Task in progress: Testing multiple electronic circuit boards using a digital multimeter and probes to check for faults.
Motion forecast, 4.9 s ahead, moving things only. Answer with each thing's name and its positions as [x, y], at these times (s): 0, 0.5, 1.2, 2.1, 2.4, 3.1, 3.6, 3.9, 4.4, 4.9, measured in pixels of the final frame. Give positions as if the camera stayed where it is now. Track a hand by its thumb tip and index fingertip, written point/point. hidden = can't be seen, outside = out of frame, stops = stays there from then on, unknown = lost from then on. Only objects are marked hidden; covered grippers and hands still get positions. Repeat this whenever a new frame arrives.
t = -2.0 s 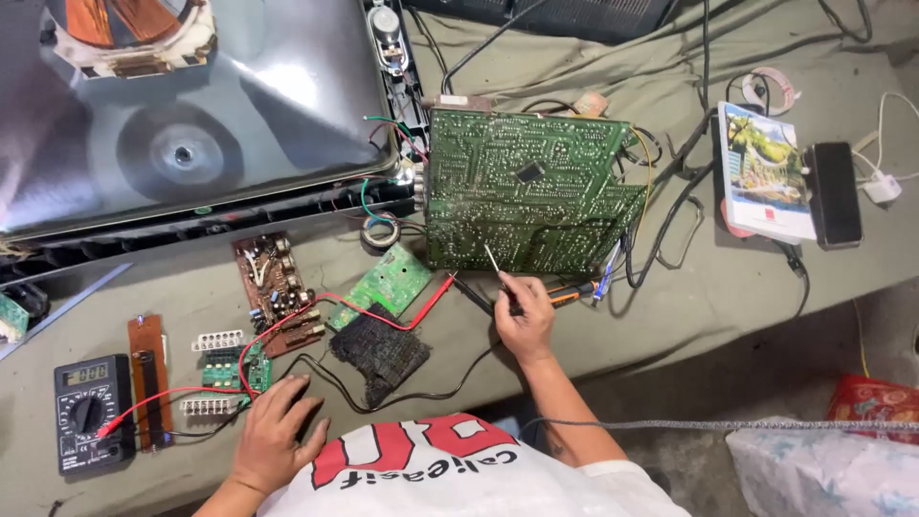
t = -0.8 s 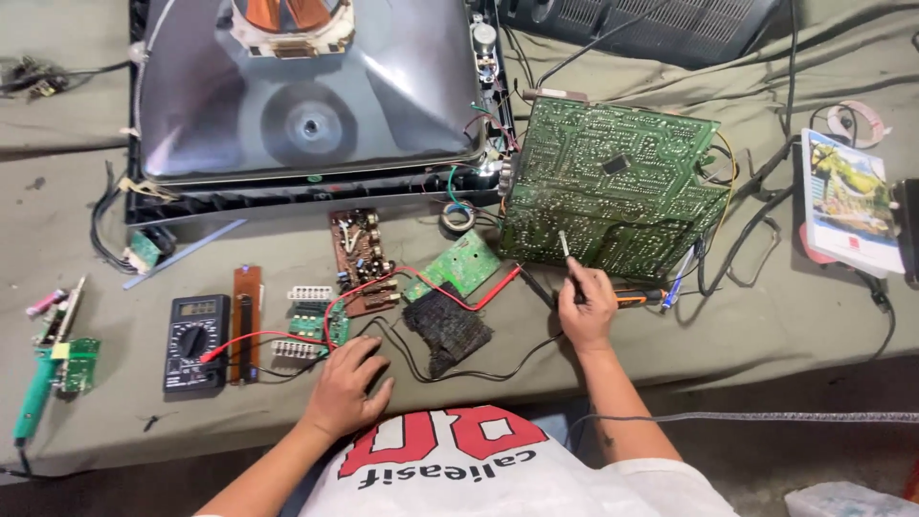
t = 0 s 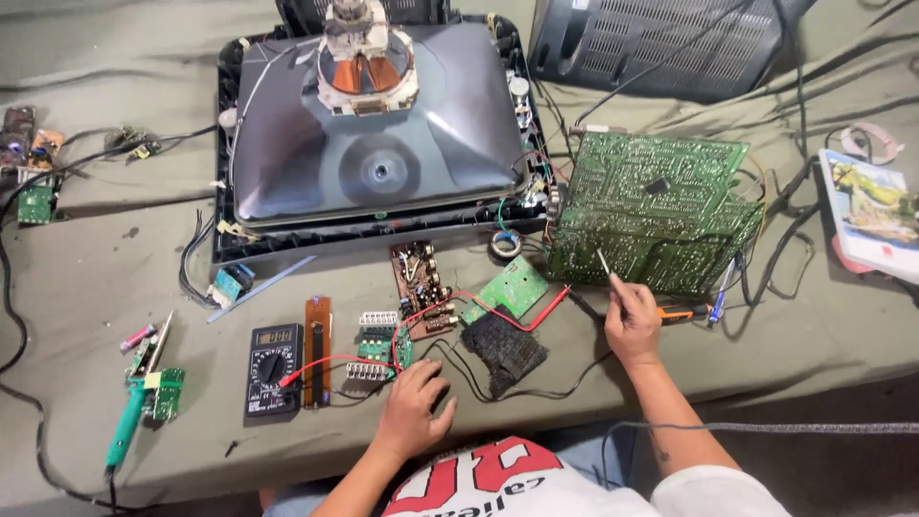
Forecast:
red-collared screwdriver: [613, 281] [617, 269] [611, 281] [550, 320] [552, 323] [552, 339] [552, 339] [552, 339] [552, 339] [551, 354]
green circuit board with white terminal blocks: [381, 345] [381, 345] [381, 345] [381, 345] [381, 345] [369, 343] [357, 347] [373, 351] stops
left hand: [453, 400]/[445, 386] [455, 401]/[447, 384] [454, 402]/[445, 389] [459, 394]/[447, 368] [441, 391]/[436, 374] [424, 389]/[410, 369] [438, 318]/[419, 300] [458, 306]/[411, 271] [452, 304]/[405, 251] [424, 316]/[429, 269]
right hand: [617, 293]/[614, 276] [617, 282]/[617, 260] [612, 294]/[611, 273] [557, 328]/[542, 308] [551, 328]/[544, 320] [552, 409]/[558, 389] [555, 392]/[556, 386] stops

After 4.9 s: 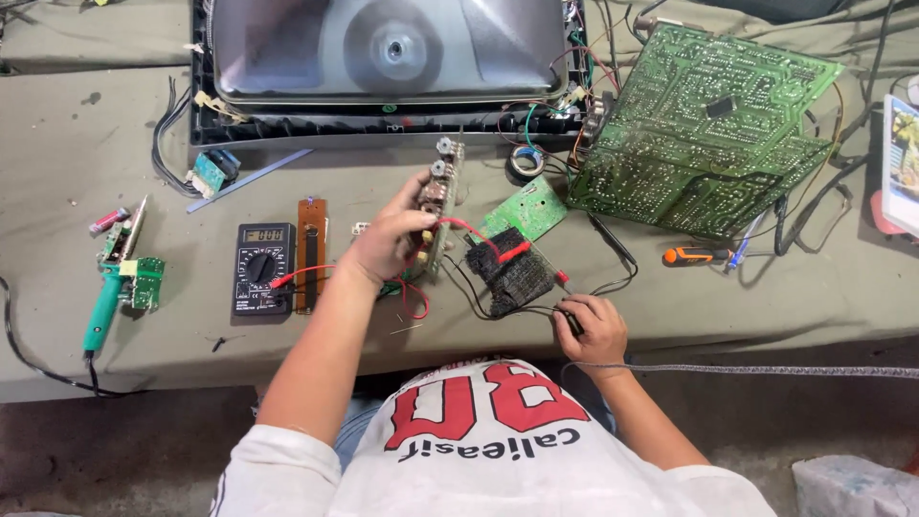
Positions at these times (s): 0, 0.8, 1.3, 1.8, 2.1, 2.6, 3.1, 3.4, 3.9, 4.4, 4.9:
red-collared screwdriver: [560, 280] [588, 276] [596, 236] [575, 258] stops
long brown circuit board with green underside: [438, 208] [468, 216] [479, 239] [476, 241] [477, 246] [479, 236] [462, 218] [446, 205] [496, 243] [497, 245] [489, 245]
red multimeter probe: [514, 251] [514, 251] [514, 251] [517, 285] [518, 285] [558, 297] [561, 291] [543, 290] stops
black multimeter probe: [612, 240] [612, 240] [612, 240] [612, 240] [612, 240] [612, 240] [612, 240] [607, 243] [610, 248] [592, 251] [588, 265]
left hand: [435, 223]/[442, 172] [504, 255]/[458, 199] [488, 289]/[478, 242] [473, 306]/[480, 294] [486, 301]/[470, 253] [494, 295]/[484, 242] [462, 260]/[453, 221] [426, 220]/[418, 206] [493, 282]/[482, 270] [470, 291]/[466, 287] [511, 328]/[507, 299]
right hand: [557, 312]/[559, 306] [583, 272]/[587, 270] [589, 257]/[599, 248] [506, 314]/[525, 259] [510, 315]/[516, 284] [551, 300]/[552, 282] [534, 318]/[552, 283] [620, 274]/[622, 263] [607, 270]/[620, 254] [601, 269]/[607, 254] [604, 277]/[605, 252]

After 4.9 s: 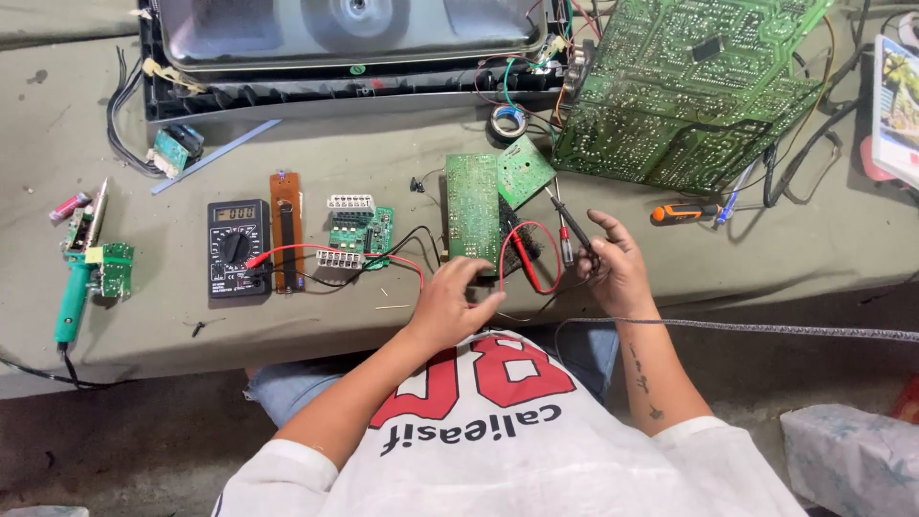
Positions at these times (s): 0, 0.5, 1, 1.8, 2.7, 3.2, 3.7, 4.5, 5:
red multimeter probe: [524, 258] [524, 258] [458, 280] [433, 301] hidden hidden [398, 319] [448, 251] [457, 248]
black multimeter probe: [576, 230] [563, 227] [544, 229] [470, 227] [402, 294] [465, 231] [483, 250] [496, 217] [460, 237]
left hand: [499, 297]/[493, 268] [491, 293]/[495, 286] [388, 269]/[392, 266] [375, 298]/[368, 293] [471, 307]/[468, 306] [465, 298]/[469, 296] [368, 211]/[373, 204] [440, 296]/[441, 265] [459, 278]/[461, 264]
right hand: [592, 241]/[593, 215] [581, 240]/[564, 210] [587, 241]/[539, 213] [448, 251]/[446, 234] [398, 338]/[387, 335] [463, 346]/[445, 272] [454, 295]/[460, 261] [468, 264]/[467, 245] [443, 277]/[441, 262]

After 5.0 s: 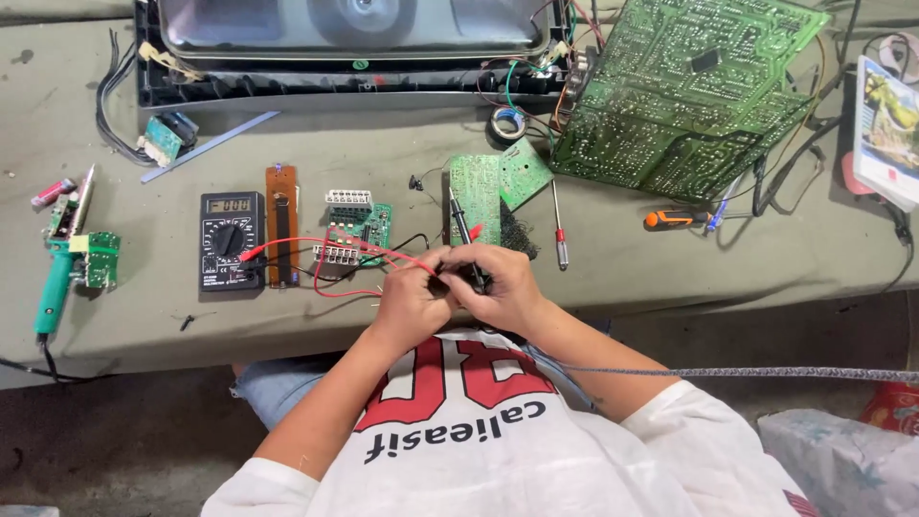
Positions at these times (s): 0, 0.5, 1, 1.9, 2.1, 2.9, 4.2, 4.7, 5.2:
red multimeter probe: [464, 244] [431, 228] [436, 229] [425, 228] [429, 235] [428, 244] stops
black multimeter probe: [464, 234] [522, 220] [532, 221] [521, 237] [520, 239] [527, 248] [533, 248] [535, 246] [523, 256]
left hand: [459, 276]/[462, 261] [420, 236]/[412, 237] [442, 243]/[437, 225] [412, 217]/[409, 222] [421, 221]/[420, 227] [448, 234]/[449, 235] stops
right hand: [444, 274]/[443, 259] [528, 241]/[520, 218] [545, 258]/[529, 208] [519, 221]/[529, 233] [519, 222]/[526, 235] [502, 235]/[509, 242] [512, 227]/[513, 243] [515, 227]/[515, 246] [500, 238]/[508, 252]

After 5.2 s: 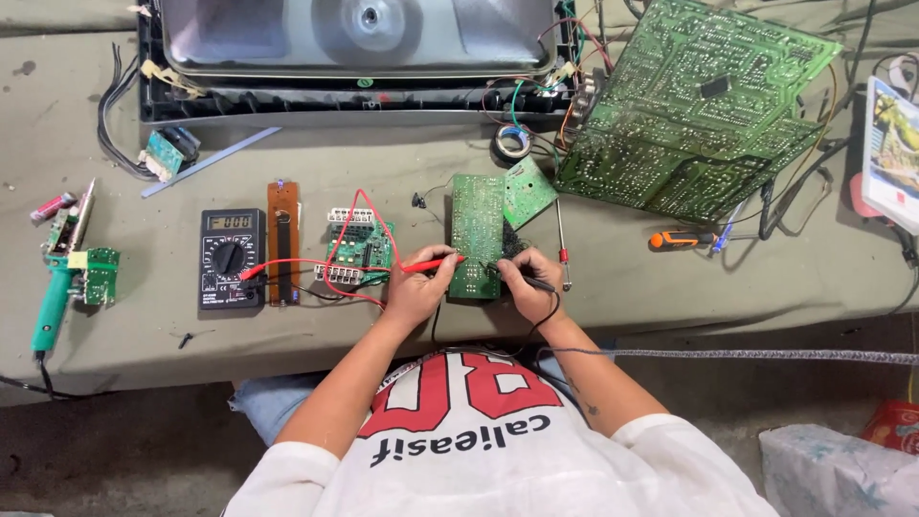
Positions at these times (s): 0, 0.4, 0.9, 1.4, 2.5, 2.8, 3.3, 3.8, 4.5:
right hand: [502, 259]/[509, 273] [503, 258]/[508, 272] [508, 254]/[511, 270] [510, 255]/[512, 273] [520, 256]/[517, 274] [520, 255]/[517, 272] [524, 256]/[522, 270] [519, 254]/[521, 265] [516, 255]/[517, 271]

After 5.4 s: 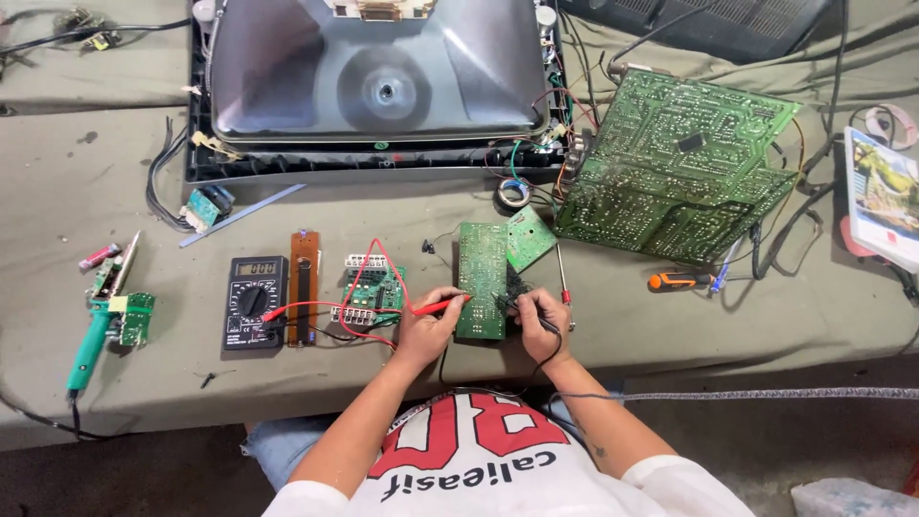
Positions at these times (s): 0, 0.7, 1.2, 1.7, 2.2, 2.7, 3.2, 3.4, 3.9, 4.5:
right hand: [524, 294]/[518, 309] [524, 296]/[515, 307] [525, 295]/[515, 308] [539, 291]/[526, 302] [535, 287]/[522, 298] [524, 295]/[519, 309] [510, 300]/[511, 298] [507, 302]/[507, 300] [511, 302]/[512, 303] [514, 300]/[515, 309]

